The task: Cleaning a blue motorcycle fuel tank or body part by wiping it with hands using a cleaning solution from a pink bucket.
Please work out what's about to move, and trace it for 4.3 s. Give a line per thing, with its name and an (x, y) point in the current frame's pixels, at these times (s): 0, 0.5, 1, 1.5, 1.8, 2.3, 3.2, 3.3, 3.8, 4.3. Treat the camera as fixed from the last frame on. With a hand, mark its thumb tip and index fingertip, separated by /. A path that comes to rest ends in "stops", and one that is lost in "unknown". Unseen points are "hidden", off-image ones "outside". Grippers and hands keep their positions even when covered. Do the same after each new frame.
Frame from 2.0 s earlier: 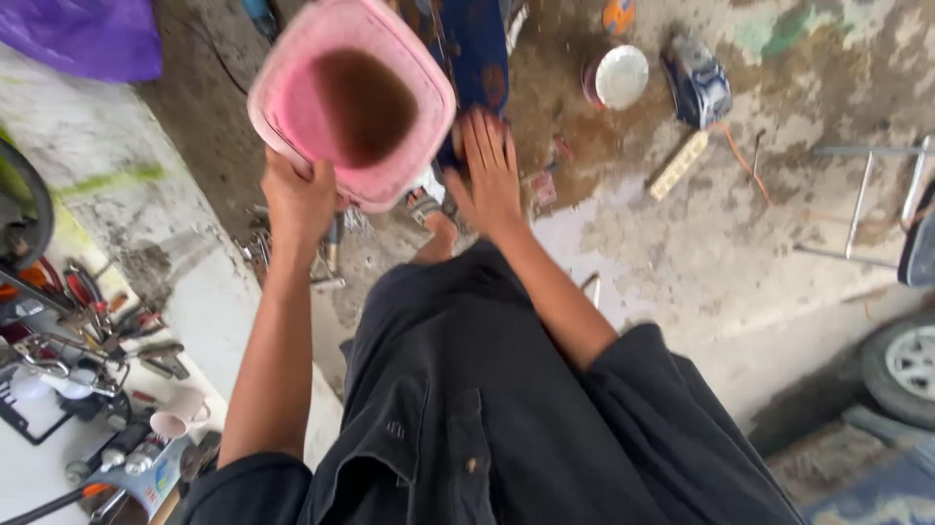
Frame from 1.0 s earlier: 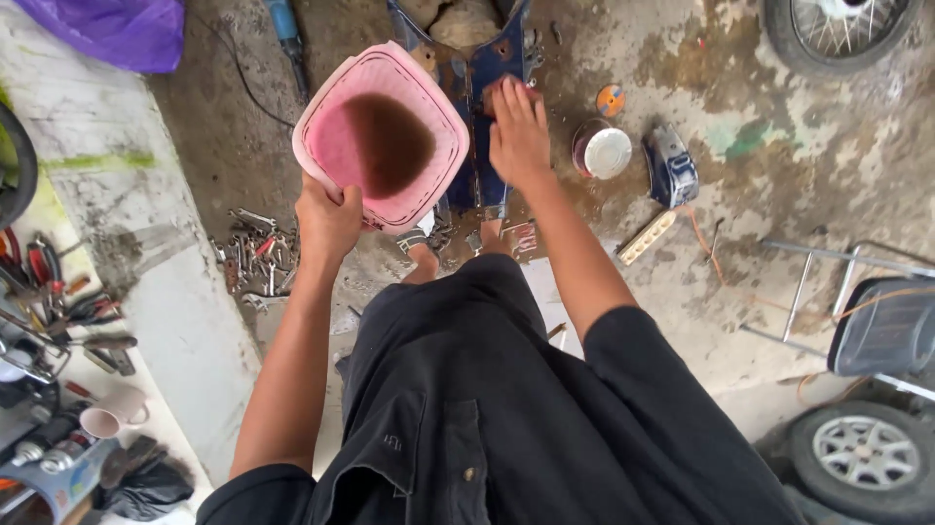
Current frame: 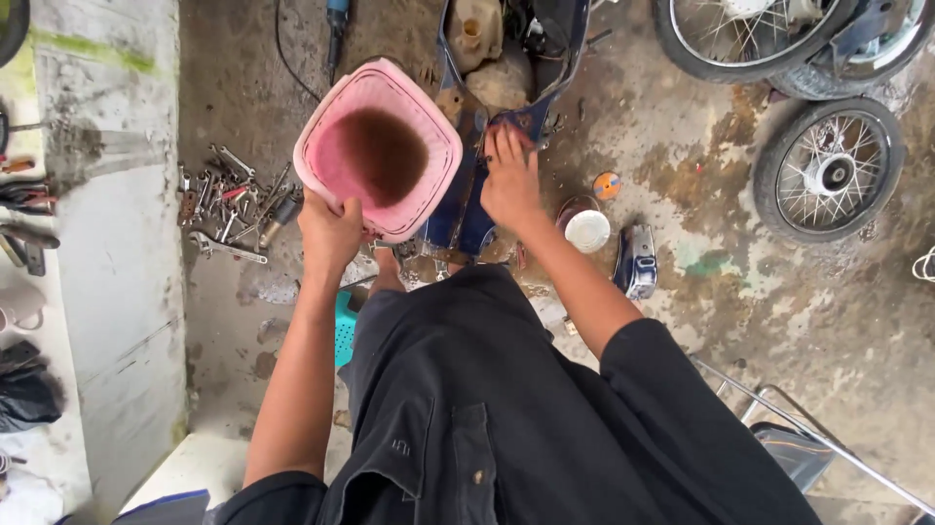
pink plastic bucket: (377, 150) (378, 146) (382, 150) (382, 143) (386, 146) (425, 130) (423, 136) (420, 139) (415, 149) (394, 169)
folded red sandpaper: (505, 134) (510, 126) (510, 131) (515, 119) (509, 134) (540, 110) (552, 118) (549, 112) (570, 100) (546, 117)
left hand: (353, 206)/(336, 199) (351, 196)/(332, 190) (352, 203)/(324, 183) (352, 197)/(337, 187) (351, 193)/(318, 168) (380, 181)/(367, 187) (383, 187)/(371, 188) (375, 194)/(365, 182) (381, 202)/(367, 210) (361, 221)/(349, 227)
right hand: (491, 176)/(486, 133) (497, 159)/(494, 123) (500, 166)/(493, 130) (510, 163)/(499, 118) (511, 183)/(494, 146) (518, 147)/(521, 105) (539, 133)/(539, 114) (533, 128)/(536, 108) (552, 118)/(559, 90) (530, 143)/(530, 110)

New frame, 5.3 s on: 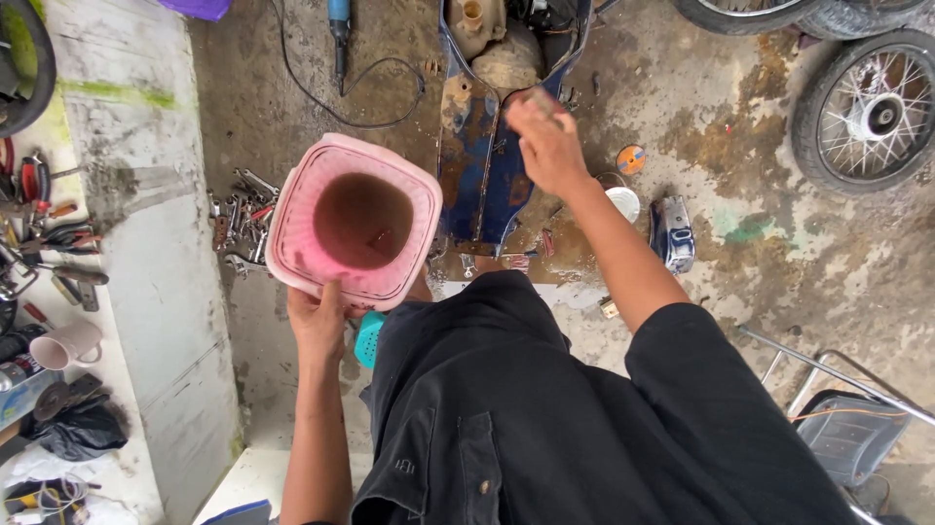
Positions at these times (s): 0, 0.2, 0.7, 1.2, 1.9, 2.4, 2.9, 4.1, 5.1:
pink plastic bucket: (355, 222) (351, 226) (366, 233) (357, 258) (322, 223) (461, 229) (619, 284) (641, 258) (601, 291)
folded red sandpaper: (538, 106) (542, 124) (524, 147) (518, 192) (454, 157) (456, 134) (456, 134) (467, 174) (457, 139)
left hand: (332, 283)/(320, 273) (332, 289)/(318, 275) (350, 292)/(341, 282) (342, 322)/(333, 312) (291, 283)/(284, 268) (396, 264)/(396, 230) (497, 194)/(482, 184) (467, 185)/(472, 179) (474, 168)/(479, 155)
right hand: (519, 138)/(505, 113) (515, 160)/(511, 131) (508, 187)/(502, 153) (514, 217)/(494, 202) (448, 191)/(444, 166) (490, 270)/(521, 251) (615, 331)/(629, 312) (652, 305)/(668, 286) (601, 339)/(628, 321)

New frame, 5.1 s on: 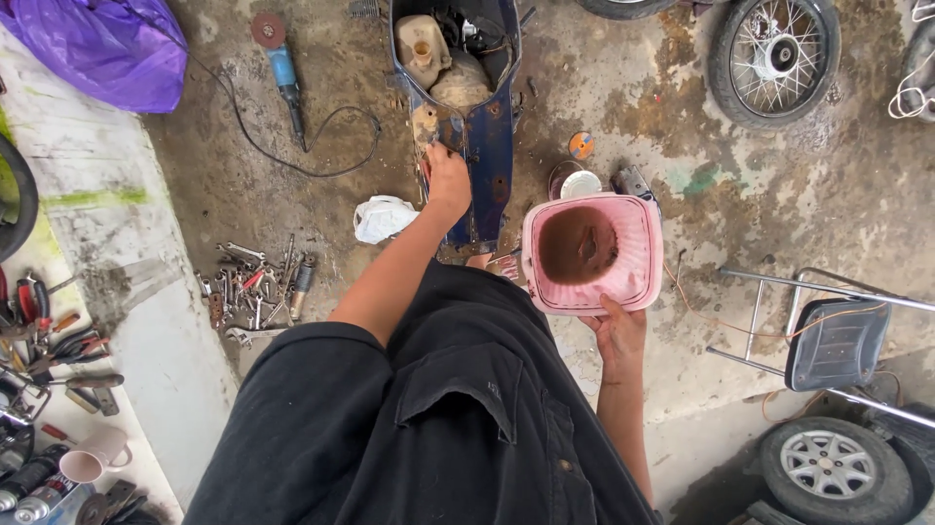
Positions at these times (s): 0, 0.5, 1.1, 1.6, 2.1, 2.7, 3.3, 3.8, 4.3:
pink plastic bucket: (592, 254) (592, 238) (592, 206) (586, 145) (565, 115) (535, 101) (525, 91) (508, 95) (543, 78)
folded red sandpaper: (431, 160) (432, 147) (437, 150) (439, 170) (431, 127) (432, 157) (442, 177) (436, 168) (431, 142)
left hand: (451, 182)/(453, 170) (468, 169)/(454, 134) (504, 189)/(458, 146) (503, 213)/(459, 166) (499, 165)/(454, 118) (505, 199)/(459, 146) (515, 224)/(465, 169) (512, 207)/(461, 155) (504, 177)/(455, 130)
right hand: (603, 295)/(621, 273) (610, 276)/(625, 254) (618, 241)/(630, 215) (616, 194)/(636, 166) (589, 167)/(615, 139) (563, 152)/(599, 124) (552, 144)/(594, 118) (537, 145)/(579, 117) (563, 139)/(597, 114)

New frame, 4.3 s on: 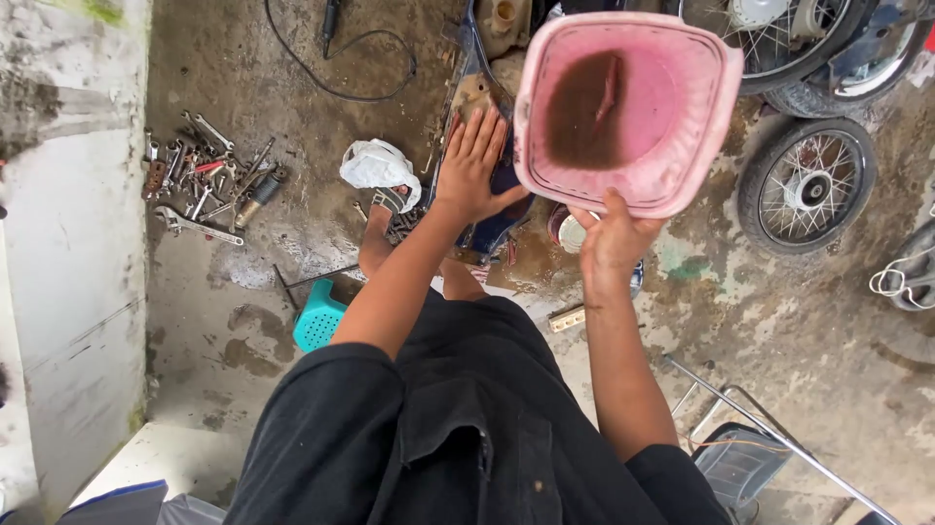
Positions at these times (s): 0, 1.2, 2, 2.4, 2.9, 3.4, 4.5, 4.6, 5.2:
pink plastic bucket: (624, 115) (657, 195) (648, 214) (646, 219) (633, 225) (637, 227) (631, 246) (638, 247) (624, 247)
folded red sandpaper: (472, 121) (483, 125) (479, 146) (474, 154) (478, 124) (480, 109) (486, 93) (488, 114) (486, 84)
left hand: (529, 196)/(503, 121) (532, 214)/(509, 132) (525, 239)/(506, 155) (517, 249)/(499, 165) (527, 212)/(502, 132) (534, 187)/(502, 111) (540, 175)/(510, 98) (535, 205)/(510, 124) (544, 166)/(509, 88)
right hand: (612, 190)/(658, 181) (633, 256)/(669, 243) (622, 274)/(652, 253) (620, 280)/(648, 260) (613, 286)/(640, 265) (615, 283)/(648, 261) (613, 302)/(640, 279) (616, 303)/(642, 280) (605, 301)/(635, 282)

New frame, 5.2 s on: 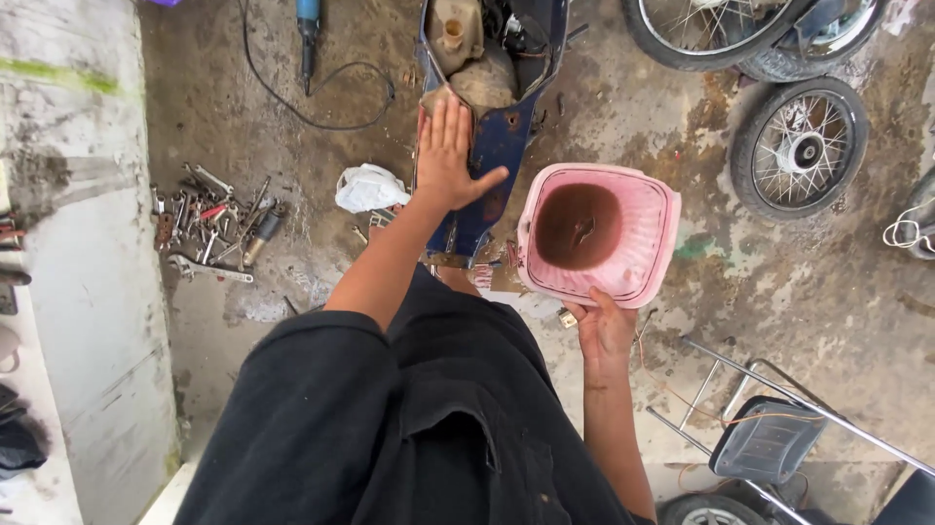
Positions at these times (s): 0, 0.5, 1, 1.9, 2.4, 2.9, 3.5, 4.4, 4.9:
pink plastic bucket: (598, 235) (594, 235) (586, 229) (587, 230) (597, 164) (571, 86) (566, 63) (565, 49) (545, 53)
folded red sandpaper: (441, 105) (431, 92) (427, 95) (446, 116) (435, 97) (439, 123) (435, 117) (436, 107) (424, 91)
left hand: (508, 171)/(464, 105) (499, 176)/(456, 93) (494, 188)/(453, 89) (491, 210)/(471, 119) (513, 183)/(461, 97) (500, 184)/(464, 121) (503, 173)/(462, 118) (507, 168)/(462, 105) (490, 138)/(451, 85)
right hand: (588, 289)/(615, 267) (587, 289)/(625, 260) (582, 284)/(615, 257) (581, 284)/(615, 253) (591, 230)/(627, 200) (569, 162)/(615, 140) (561, 142)/(613, 123) (561, 126)/(621, 113) (545, 132)/(604, 112)

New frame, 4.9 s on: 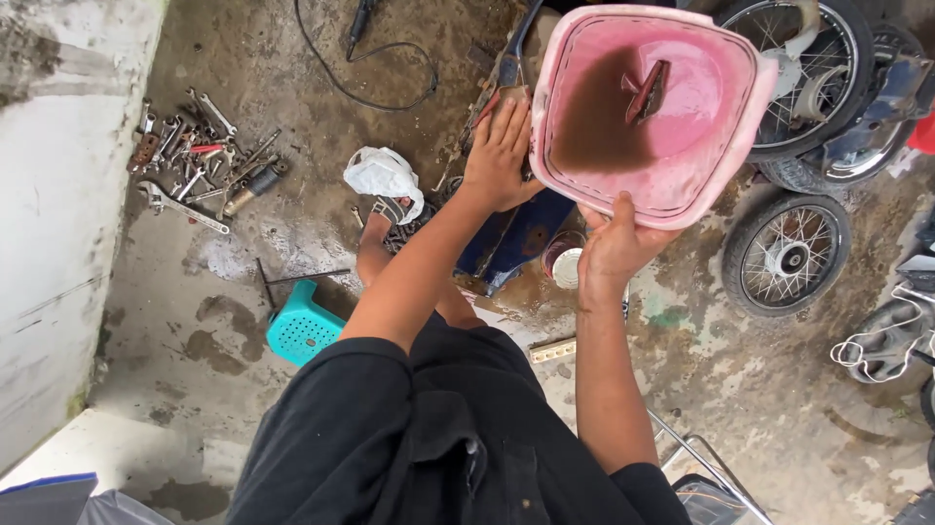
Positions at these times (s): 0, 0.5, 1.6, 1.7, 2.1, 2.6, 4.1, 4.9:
pink plastic bucket: (650, 115) (647, 110) (707, 161) (720, 171) (721, 188) (721, 198) (698, 226) (685, 288)
folded red sandpaper: (501, 106) (493, 138) (501, 99) (506, 106) (508, 122) (501, 81) (502, 111) (490, 87)
left hand: (554, 176)/(530, 109) (552, 204)/(527, 147) (559, 161)/(529, 101) (566, 175)/(531, 109) (556, 196)/(533, 128) (566, 145)/(526, 78) (548, 188)/(529, 121) (520, 163)/(513, 92)
right hand: (624, 194)/(688, 193) (622, 188)/(700, 195) (658, 232)/(696, 227) (665, 241)/(723, 231) (670, 255)/(728, 250) (669, 264)/(724, 260) (655, 287)/(701, 283) (628, 327)/(678, 342)

